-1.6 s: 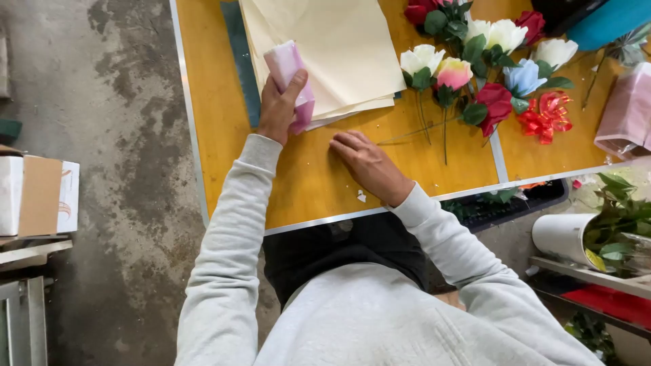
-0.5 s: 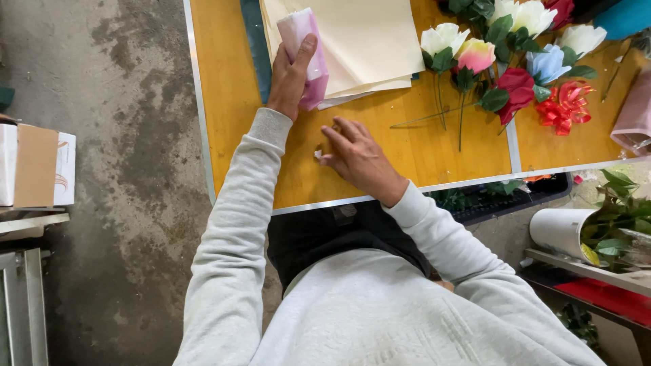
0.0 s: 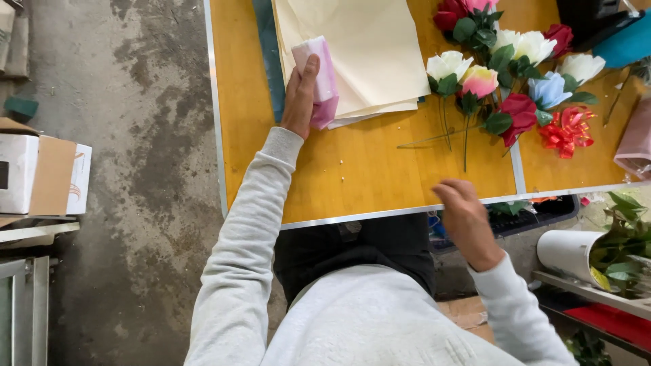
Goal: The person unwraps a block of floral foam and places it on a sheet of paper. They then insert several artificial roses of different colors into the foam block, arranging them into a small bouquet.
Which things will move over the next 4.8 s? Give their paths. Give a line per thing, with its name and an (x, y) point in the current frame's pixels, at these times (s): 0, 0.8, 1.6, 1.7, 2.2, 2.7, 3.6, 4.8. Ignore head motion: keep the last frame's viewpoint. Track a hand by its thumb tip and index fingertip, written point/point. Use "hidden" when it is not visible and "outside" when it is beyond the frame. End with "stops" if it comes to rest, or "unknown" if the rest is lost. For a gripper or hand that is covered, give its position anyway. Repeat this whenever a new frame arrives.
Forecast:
white foam block: (315, 71) (346, 67) (344, 79) (347, 78) (355, 87) (316, 67) (355, 89) (353, 100)
pink translucent wrapper: (324, 88) (356, 86) (356, 99) (356, 101) (359, 113) (335, 87) (359, 114) (360, 123)
left hand: (313, 58)/(320, 65) (344, 73)/(342, 63) (364, 99)/(353, 71) (362, 94)/(353, 74) (366, 100)/(353, 73) (324, 65)/(320, 51) (367, 91)/(350, 50) (359, 97)/(348, 79)
right hand: (442, 197)/(435, 187) (351, 112)/(376, 81) (369, 87)/(366, 83) (370, 87)/(369, 86) (377, 82)/(373, 78) (350, 109)/(348, 97) (382, 86)/(378, 88) (381, 81)/(379, 81)

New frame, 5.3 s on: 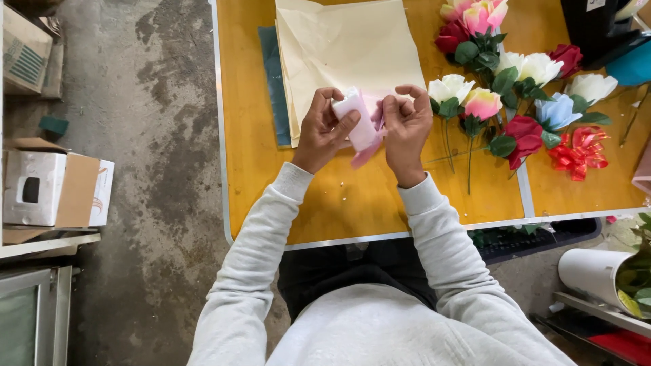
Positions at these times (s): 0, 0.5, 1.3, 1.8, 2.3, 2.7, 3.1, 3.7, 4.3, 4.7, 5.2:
white foam block: (355, 118) (335, 104) (341, 110) (334, 101) (336, 99) (337, 98) (347, 104) (359, 99) (346, 78) (343, 89) (328, 103)
pink translucent wrapper: (369, 137) (352, 104) (364, 103) (362, 99) (363, 105) (377, 96) (379, 104) (416, 96) (395, 89) (391, 96) (377, 103)
left hand: (356, 115)/(343, 97) (353, 110)/(320, 94) (350, 107)/(317, 86) (337, 105)/(315, 70) (344, 106)/(320, 77) (324, 95)/(319, 76) (325, 105)/(332, 93) (338, 117)/(335, 91) (341, 111)/(320, 85) (345, 121)/(320, 81) (343, 112)/(319, 89)
right hand: (389, 97)/(396, 90) (364, 111)/(362, 107) (388, 107)/(384, 106) (366, 115)/(366, 98) (362, 120)/(372, 106) (365, 115)/(371, 99) (383, 109)/(388, 104) (413, 101)/(422, 92) (410, 99)/(409, 98) (410, 100)/(410, 99) (399, 105)/(402, 99)

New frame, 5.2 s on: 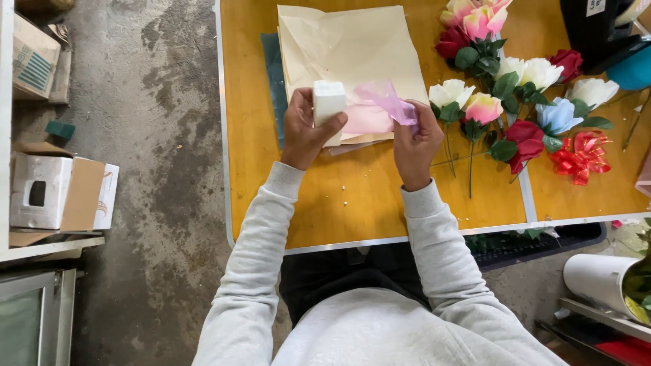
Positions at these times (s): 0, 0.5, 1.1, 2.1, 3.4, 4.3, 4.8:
white foam block: (330, 108) (319, 121) (333, 131) (333, 131) (311, 103) (314, 42) (313, 48)
pink translucent wrapper: (378, 107) (411, 92) (352, 109) (348, 65) (294, 67) (297, 6) (299, 5)
stack of cream paper sheets: (352, 71) (352, 71) (352, 71) (352, 71) (352, 71) (358, 82) (354, 91)
left hand: (344, 116)/(321, 94) (331, 97)/(305, 94) (324, 99)/(319, 90) (350, 117)/(347, 117) (305, 83)/(300, 77) (303, 17)/(314, 7) (303, 15)/(314, 21)
right hand: (401, 110)/(403, 103) (431, 98)/(435, 93) (390, 108)/(379, 121) (363, 123)/(365, 114) (286, 204)/(281, 180) (357, 100)/(350, 84) (272, 225)/(260, 219)

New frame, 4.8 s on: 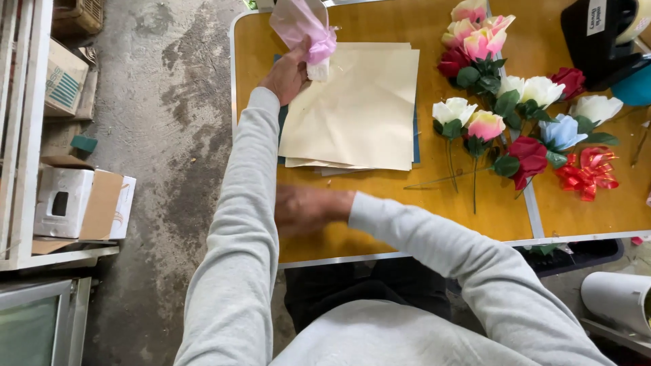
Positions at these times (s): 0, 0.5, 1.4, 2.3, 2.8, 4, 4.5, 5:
white foam block: (318, 66) (318, 76) hidden (324, 90) (345, 113) (370, 130) (522, 61) (354, 121)
pink translucent wrapper: (305, 27) (310, 44) (329, 68) (363, 82) (449, 99) (539, 28) stops
left hand: (308, 36)/(319, 41) (312, 45)/(325, 49) (335, 85)/(344, 88) (367, 112)/(339, 102) (358, 134)/(361, 120) (365, 147)/(352, 109) (354, 131)/(343, 110) (360, 133)/(345, 94)
right hand: (276, 233)/(266, 227) (264, 313)/(255, 306) (438, 178)/(449, 170) (362, 172)/(391, 129) (458, 122)/(453, 117) (379, 144)/(367, 128) (510, 92)/(552, 76) (358, 134)/(366, 94)

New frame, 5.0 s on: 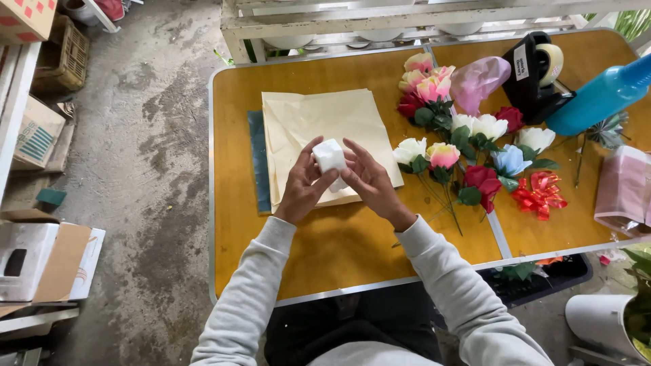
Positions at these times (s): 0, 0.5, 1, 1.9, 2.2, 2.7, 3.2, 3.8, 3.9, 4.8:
white foam block: (331, 162) (291, 153) (267, 145) (272, 145) (271, 145) (294, 145) (296, 152) (295, 151) (293, 149) (309, 158)
left hand: (337, 173)/(321, 139) (284, 147)/(281, 141) (262, 138)/(254, 138) (272, 138)/(258, 135) (271, 137)/(255, 134) (290, 142)/(280, 134) (292, 144)/(283, 142) (292, 144)/(284, 141) (291, 143)/(282, 140) (310, 155)/(296, 139)
right hand: (336, 173)/(340, 137) (303, 245)/(296, 247) (348, 151)/(356, 136) (368, 141)/(377, 127) (372, 140)/(379, 128) (362, 152)/(368, 142) (322, 179)/(320, 164) (337, 164)/(337, 148) (326, 173)/(328, 164) (444, 204)/(460, 200)

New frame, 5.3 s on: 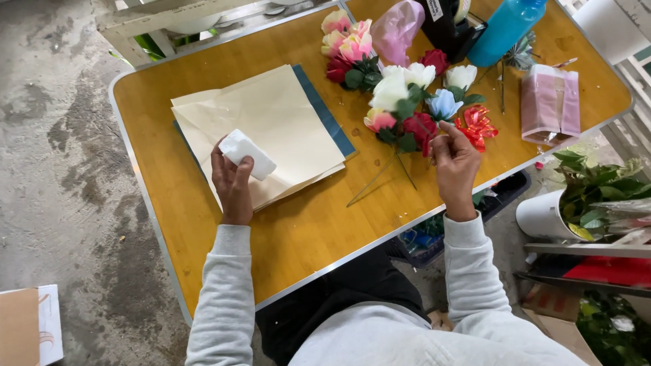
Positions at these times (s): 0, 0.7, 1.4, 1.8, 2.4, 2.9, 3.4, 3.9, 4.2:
white foam block: (247, 155) (277, 159) (269, 156) (281, 159) (325, 168) (343, 170) (339, 179) (325, 172) (330, 170)
white artificial rose: (390, 94) (289, 42) (301, 65) (291, 75) (347, 105) (309, 77) (323, 85) (302, 78) (330, 78)
red artificial rose: (420, 131) (420, 131) (420, 131) (420, 131) (420, 131) (420, 131) (413, 122) (419, 88) (386, 71)
left hand: (248, 156)/(227, 138) (278, 141)/(281, 128) (284, 150)/(286, 151) (296, 159)/(296, 162) (334, 175)/(336, 171) (342, 140)/(346, 145) (341, 149)/(346, 154) (328, 143)/(331, 144) (337, 147)/(340, 145)
right hand: (438, 139)/(439, 124) (295, 113)/(290, 112) (285, 125)/(284, 126) (293, 123)/(291, 122) (338, 143)/(339, 138) (377, 149)/(376, 144) (398, 156)/(397, 150) (398, 130)/(395, 133) (361, 117)/(364, 113)

